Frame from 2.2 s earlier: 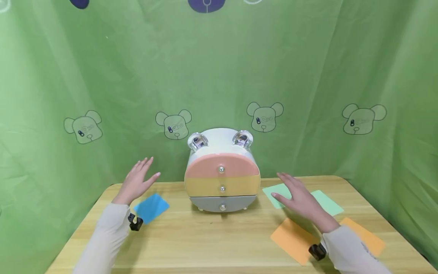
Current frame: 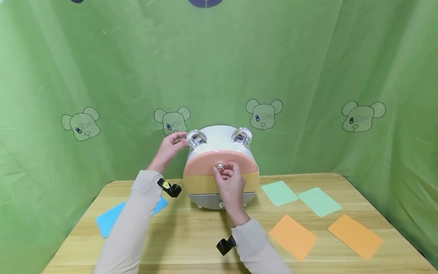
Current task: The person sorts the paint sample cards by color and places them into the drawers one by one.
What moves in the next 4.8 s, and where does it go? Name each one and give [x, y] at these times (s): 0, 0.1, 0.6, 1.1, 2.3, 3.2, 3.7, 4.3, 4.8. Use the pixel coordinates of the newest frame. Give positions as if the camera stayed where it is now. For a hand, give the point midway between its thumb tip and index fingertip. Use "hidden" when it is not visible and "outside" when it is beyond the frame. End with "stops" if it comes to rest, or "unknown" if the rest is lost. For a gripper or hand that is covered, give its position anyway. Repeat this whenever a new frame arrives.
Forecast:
pink drawer: [221, 164] [221, 164] [221, 163] [221, 166] [222, 176] [222, 181] stops
right hand: [229, 167] [229, 167] [229, 166] [229, 169] [232, 189] [232, 200] [231, 205] [237, 213] [248, 228]

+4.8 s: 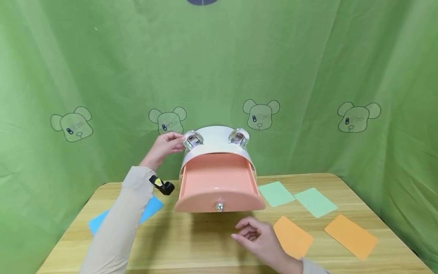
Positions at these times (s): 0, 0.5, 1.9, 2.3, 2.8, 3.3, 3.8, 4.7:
right hand: [246, 231] [273, 207] [297, 193] [298, 194] [299, 196] unknown

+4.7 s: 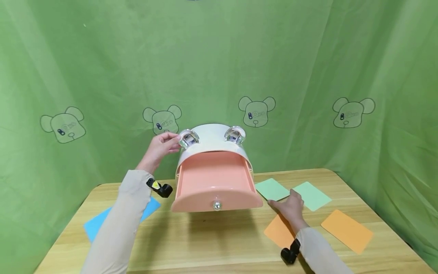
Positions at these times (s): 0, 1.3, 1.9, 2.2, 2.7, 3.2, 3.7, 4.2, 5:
light green paint sample card: [272, 190] [272, 163] [224, 171] [227, 181] stops
right hand: [290, 195] [301, 164] [252, 166] [255, 167] [308, 174] [334, 192] [331, 198] stops

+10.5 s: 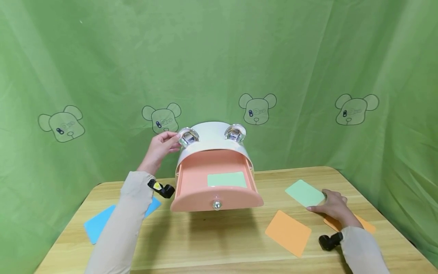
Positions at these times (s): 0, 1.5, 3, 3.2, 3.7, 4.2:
light green paint sample card: [305, 193] [306, 193] [252, 165] [234, 168] [208, 177] [208, 177]
right hand: [325, 198] [327, 193] [278, 156] [260, 157] [246, 158] [234, 198]

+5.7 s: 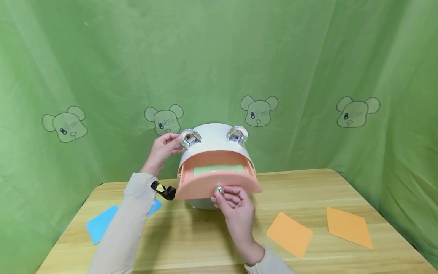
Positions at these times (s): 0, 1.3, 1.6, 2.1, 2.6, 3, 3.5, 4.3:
pink drawer: [218, 178] [216, 164] stops
yellow drawer: hidden [216, 185] [216, 185] [216, 184] [217, 186] [217, 190] [219, 197] [220, 201]
right hand: [229, 191] [230, 186] [230, 190] [226, 186] [227, 189] [227, 198] [230, 214] [230, 223]

